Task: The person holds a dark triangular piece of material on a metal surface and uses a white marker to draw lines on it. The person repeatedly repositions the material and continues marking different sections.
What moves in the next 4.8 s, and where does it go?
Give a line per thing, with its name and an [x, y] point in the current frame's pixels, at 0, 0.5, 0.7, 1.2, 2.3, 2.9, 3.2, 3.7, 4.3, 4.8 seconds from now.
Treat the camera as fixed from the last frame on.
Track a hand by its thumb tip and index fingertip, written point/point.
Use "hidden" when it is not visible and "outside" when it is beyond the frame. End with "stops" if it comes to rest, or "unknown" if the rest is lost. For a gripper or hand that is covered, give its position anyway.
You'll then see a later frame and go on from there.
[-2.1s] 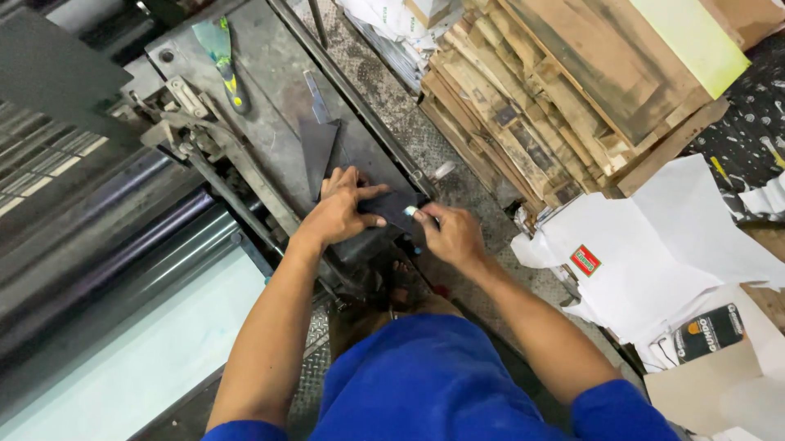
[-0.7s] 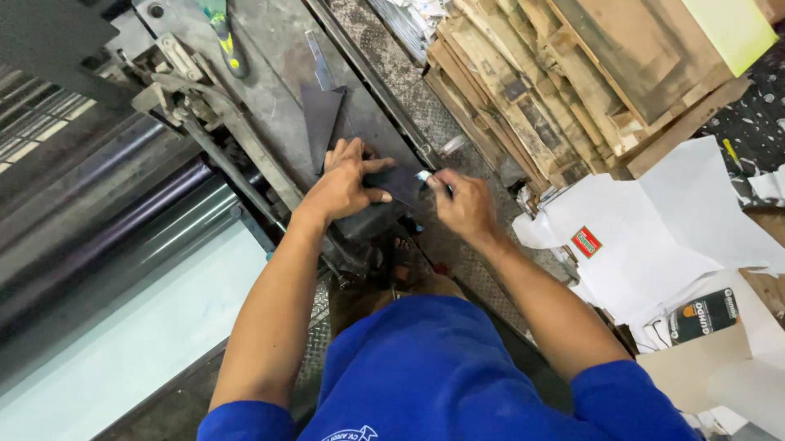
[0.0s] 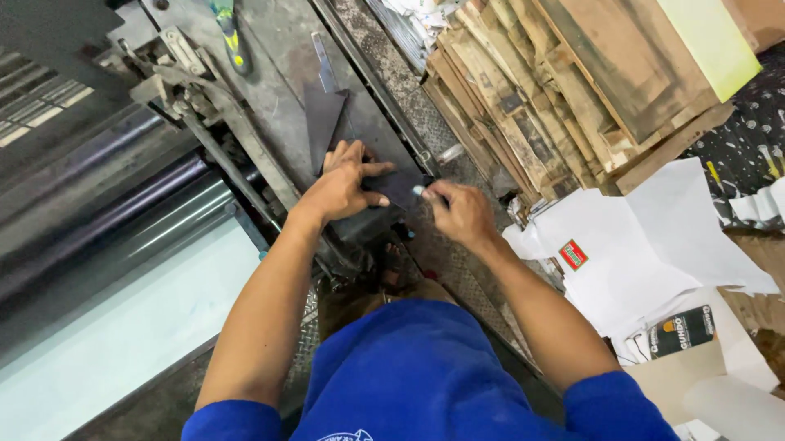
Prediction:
dark triangular piece of material: [396, 186] [399, 188] [400, 190] [398, 188] [393, 195] [388, 195] [387, 200] [391, 200] [385, 198] [384, 194]
small white-tipped marker: [427, 194] [429, 210] [457, 175] [426, 197] [419, 184] [413, 205] [412, 184] [415, 184] [411, 181] [413, 197]
left hand: [383, 208]/[393, 168] [384, 208]/[394, 169] [386, 209]/[396, 170] [385, 209]/[395, 171] [386, 211]/[384, 170] [389, 227]/[390, 151] [389, 235]/[393, 158] [385, 234]/[395, 157] stops
right hand: [424, 198]/[428, 196] [429, 203]/[433, 201] [444, 182]/[448, 181] [424, 191]/[429, 188] [417, 186]/[420, 179] [411, 205]/[416, 200] [410, 186]/[412, 177] [412, 186]/[412, 178] [411, 185]/[412, 178] [412, 192]/[412, 185]

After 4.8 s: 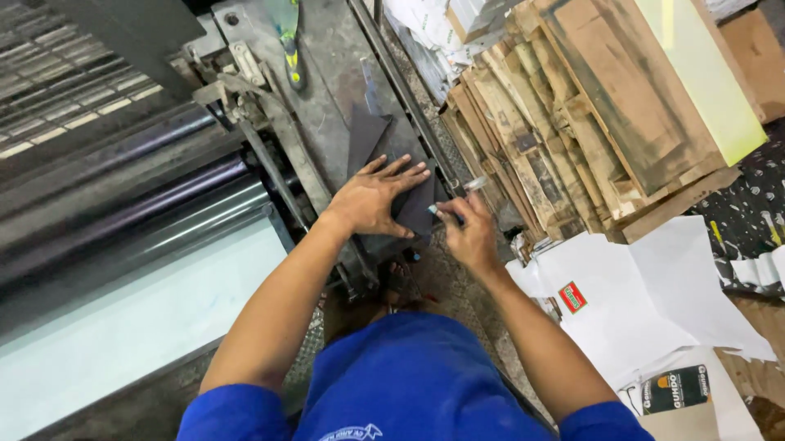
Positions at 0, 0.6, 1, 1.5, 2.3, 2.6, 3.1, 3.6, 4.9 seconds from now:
small white-tipped marker: [442, 213] [436, 215] [437, 212] [438, 208] [434, 198] [437, 209] [437, 199] [436, 194] [423, 205]
right hand: [441, 209]/[442, 202] [434, 214]/[436, 208] [434, 202]/[437, 196] [438, 207]/[439, 200] [436, 208]/[437, 203] [437, 214]/[437, 208] [438, 202]/[440, 197] [431, 199]/[434, 194] [419, 199]/[420, 192]

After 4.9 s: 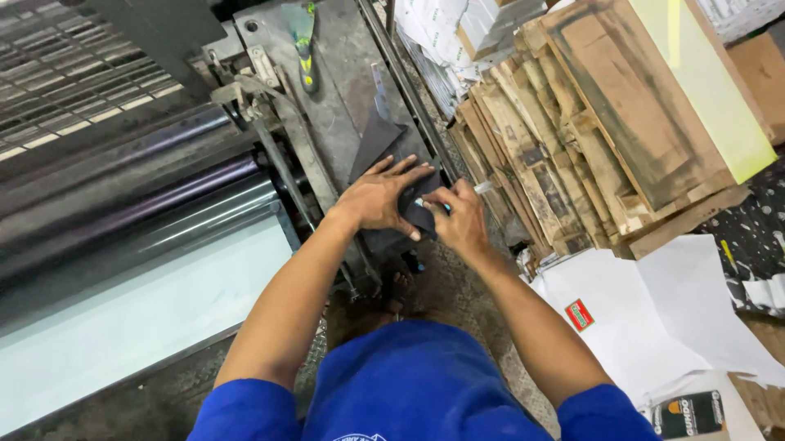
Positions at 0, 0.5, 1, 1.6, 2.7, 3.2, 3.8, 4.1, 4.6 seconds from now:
small white-tipped marker: [429, 205] [425, 208] [425, 207] [427, 212] [428, 209] [429, 210] [435, 190] [428, 192] [433, 198]

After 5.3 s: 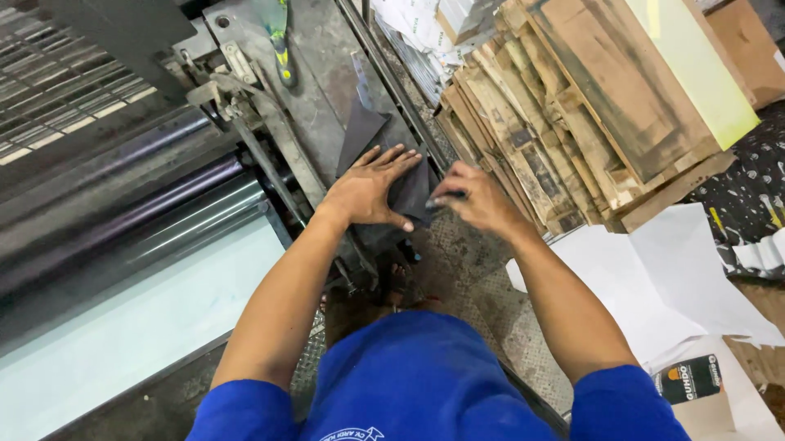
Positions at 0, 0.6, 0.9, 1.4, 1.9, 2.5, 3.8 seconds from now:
small white-tipped marker: [440, 200] [455, 166] [438, 151] [453, 145] [438, 154] [484, 162] [438, 213]
left hand: [408, 232]/[418, 155] [425, 206]/[401, 179] [428, 210]/[403, 183] [431, 231]/[406, 187] [432, 228]/[407, 185] [397, 224]/[410, 168] [407, 224]/[431, 181]
right hand: [438, 203]/[437, 195] [451, 162]/[457, 156] [435, 153]/[441, 147] [445, 147]/[450, 143] [437, 157]/[443, 152] [472, 160]/[474, 156] [437, 219]/[440, 212]

